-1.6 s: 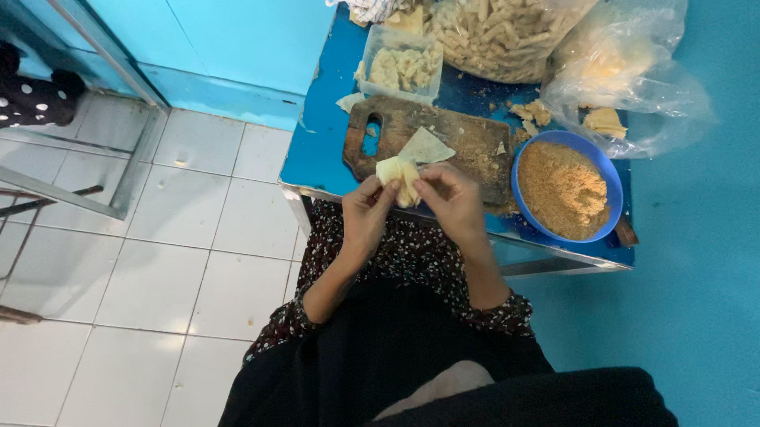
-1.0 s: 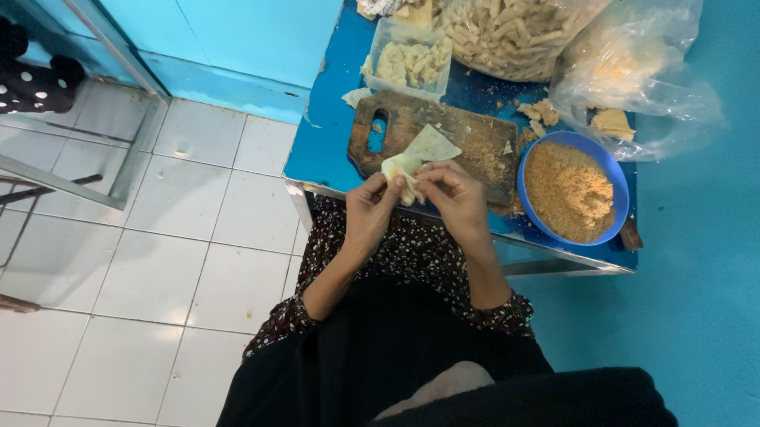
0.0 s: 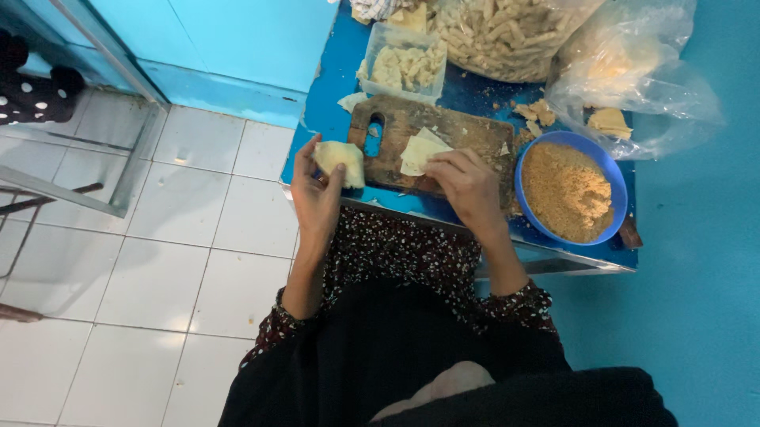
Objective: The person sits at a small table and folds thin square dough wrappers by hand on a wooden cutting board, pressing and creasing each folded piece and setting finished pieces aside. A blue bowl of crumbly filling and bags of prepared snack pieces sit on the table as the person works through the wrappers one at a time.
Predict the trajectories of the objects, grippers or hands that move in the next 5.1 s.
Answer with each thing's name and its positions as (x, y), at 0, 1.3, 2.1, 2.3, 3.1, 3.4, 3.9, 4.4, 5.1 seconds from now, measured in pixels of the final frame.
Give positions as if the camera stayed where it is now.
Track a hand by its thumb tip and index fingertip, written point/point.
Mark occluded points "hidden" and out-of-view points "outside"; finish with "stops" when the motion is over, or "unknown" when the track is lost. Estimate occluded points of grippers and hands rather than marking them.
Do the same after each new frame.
thin triangular dough wrapper: (418, 158) (441, 162) (434, 160) (427, 154) (440, 168) stops
left hand: (342, 166)/(319, 135) (426, 193)/(439, 175) (419, 192)/(431, 176) (417, 190)/(427, 175) (428, 194)/(433, 182) (433, 193)/(435, 184) (418, 189)/(415, 183) (417, 185)/(410, 176) (420, 176)/(415, 177)
right hand: (432, 176)/(429, 169) (398, 100)/(403, 79) (447, 130)/(437, 116) (453, 156)/(422, 137) (517, 156)/(504, 102) (520, 176)/(516, 119) (576, 223)/(563, 169) (552, 218)/(561, 169) (440, 175)/(452, 134)

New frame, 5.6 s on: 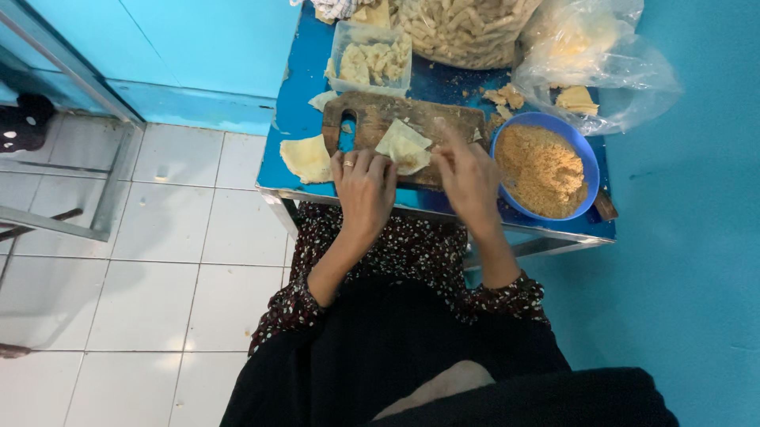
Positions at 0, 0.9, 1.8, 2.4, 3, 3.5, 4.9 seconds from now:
thin triangular dough wrapper: (406, 154) (407, 153) (402, 154) (402, 148) (401, 145) (401, 145) (418, 100)
left hand: (393, 165)/(387, 164) (399, 163)/(393, 160) (395, 158)/(387, 152) (392, 150)/(384, 140) (391, 142)/(384, 140) (394, 140)/(387, 136) (384, 133)/(374, 120)
right hand: (434, 158)/(438, 121) (417, 155)/(428, 124) (406, 157)/(420, 150) (410, 148)/(416, 142) (410, 144)/(415, 140) (408, 149)/(412, 139) (421, 107)/(424, 98)

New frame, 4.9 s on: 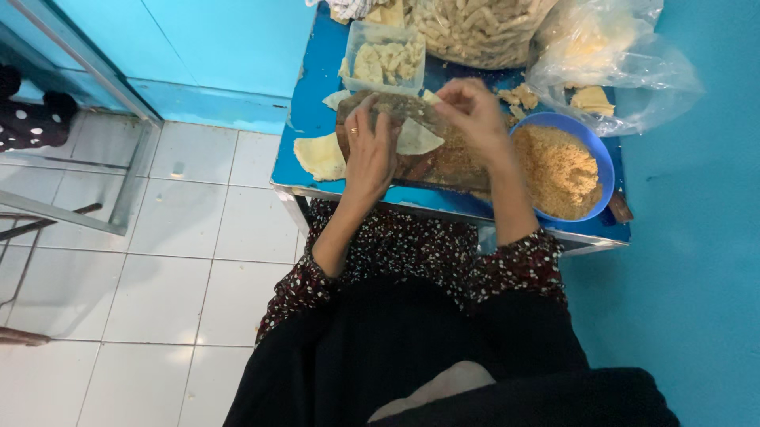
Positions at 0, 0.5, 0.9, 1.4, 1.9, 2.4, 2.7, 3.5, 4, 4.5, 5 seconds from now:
thin triangular dough wrapper: (431, 98) (418, 149) (408, 143) (403, 149) (398, 154) (399, 152) (397, 152) (399, 152) (410, 156) (446, 172) (460, 173)
knife with brown handle: (619, 206) (619, 206) (621, 208) (624, 209) (633, 218) (458, 195) (442, 194) (442, 196) (659, 232) (634, 204) (626, 201)
left hand: (397, 130)/(387, 117) (417, 160)/(418, 147) (404, 150)/(405, 142) (407, 156)/(401, 154) (396, 159)/(391, 155) (397, 157)/(393, 151) (396, 157)/(391, 153) (396, 156)/(392, 155) (410, 161)/(400, 150) (444, 183)/(442, 164) (449, 173)/(452, 162)
right hand: (435, 105)/(437, 96) (424, 161)/(418, 153) (641, 149)/(650, 139) (627, 197)/(634, 169) (638, 259)/(651, 235) (477, 226)/(483, 201) (464, 224)/(467, 199) (466, 234)/(466, 200) (653, 263)/(681, 242) (634, 211)/(648, 191) (514, 195)/(536, 161)

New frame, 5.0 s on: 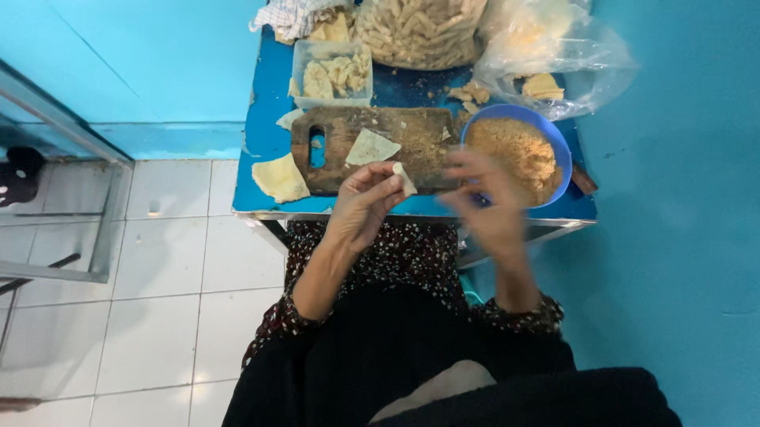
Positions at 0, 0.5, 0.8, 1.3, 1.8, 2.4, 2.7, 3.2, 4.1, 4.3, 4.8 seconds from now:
left hand: (392, 180)/(394, 168) (350, 191)/(343, 163) (262, 187)/(256, 179) (272, 183)/(254, 165) (331, 172)/(319, 167) (349, 157)/(338, 152) (346, 159)/(338, 155) (339, 159)/(334, 154) (351, 153)/(348, 140) (346, 154)/(344, 139) (352, 158)/(346, 155)
right hand: (457, 193)/(469, 157) (463, 0)/outside unknown

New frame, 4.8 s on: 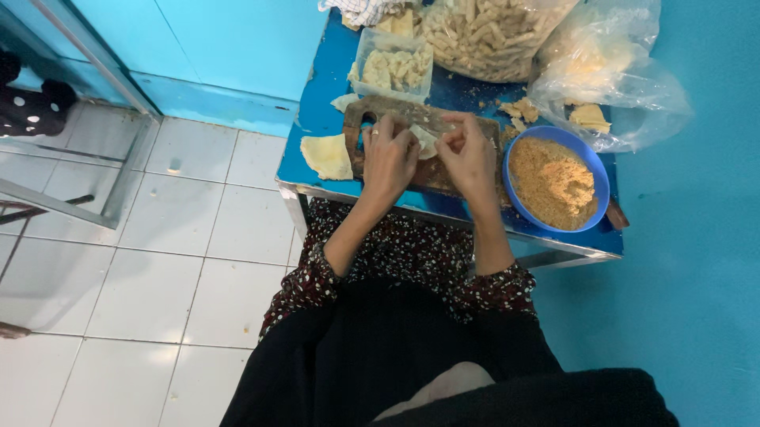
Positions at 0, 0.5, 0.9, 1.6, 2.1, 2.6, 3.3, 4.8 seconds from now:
left hand: (416, 148)/(411, 144) (403, 155)/(403, 152) (413, 149)/(405, 144) (409, 136)/(405, 133) (410, 140)/(409, 135) (409, 140)/(409, 135) (409, 134)/(400, 115) (337, 145)/(328, 137)
right hand: (438, 143)/(447, 119) (428, 152)/(424, 135) (423, 142)/(423, 138) (424, 144)/(429, 136) (426, 143)/(431, 136) (427, 142)/(433, 136) (426, 139)/(433, 137) outside

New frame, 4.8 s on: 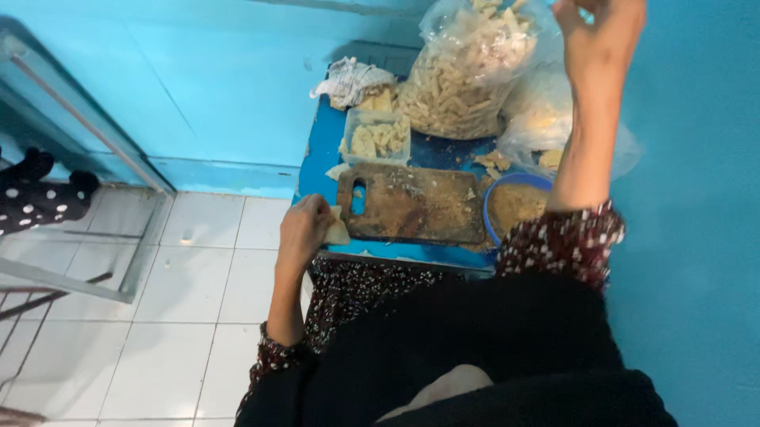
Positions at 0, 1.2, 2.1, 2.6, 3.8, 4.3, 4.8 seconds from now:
stack of pale dough wrappers: (335, 227) (403, 194) (325, 206) (319, 210) stops
thin triangular dough wrapper: hidden hidden (386, 192) (420, 182) (394, 192) stops
thin triangular dough wrapper: hidden hidden (376, 214) (378, 210) (399, 216) (398, 213) (407, 213)
left hand: (331, 216)/(324, 211) (396, 197)/(384, 171) (319, 207)/(305, 189) (319, 208)/(312, 189) (392, 223)/(390, 207) (391, 213)/(387, 208) (395, 215)/(391, 208)
right hand: (554, 7)/outside (417, 194)/(415, 186) (395, 197)/(390, 183) (428, 175)/(427, 172) (401, 213)/(405, 202) (403, 207)/(404, 195) (417, 201)/(419, 197)

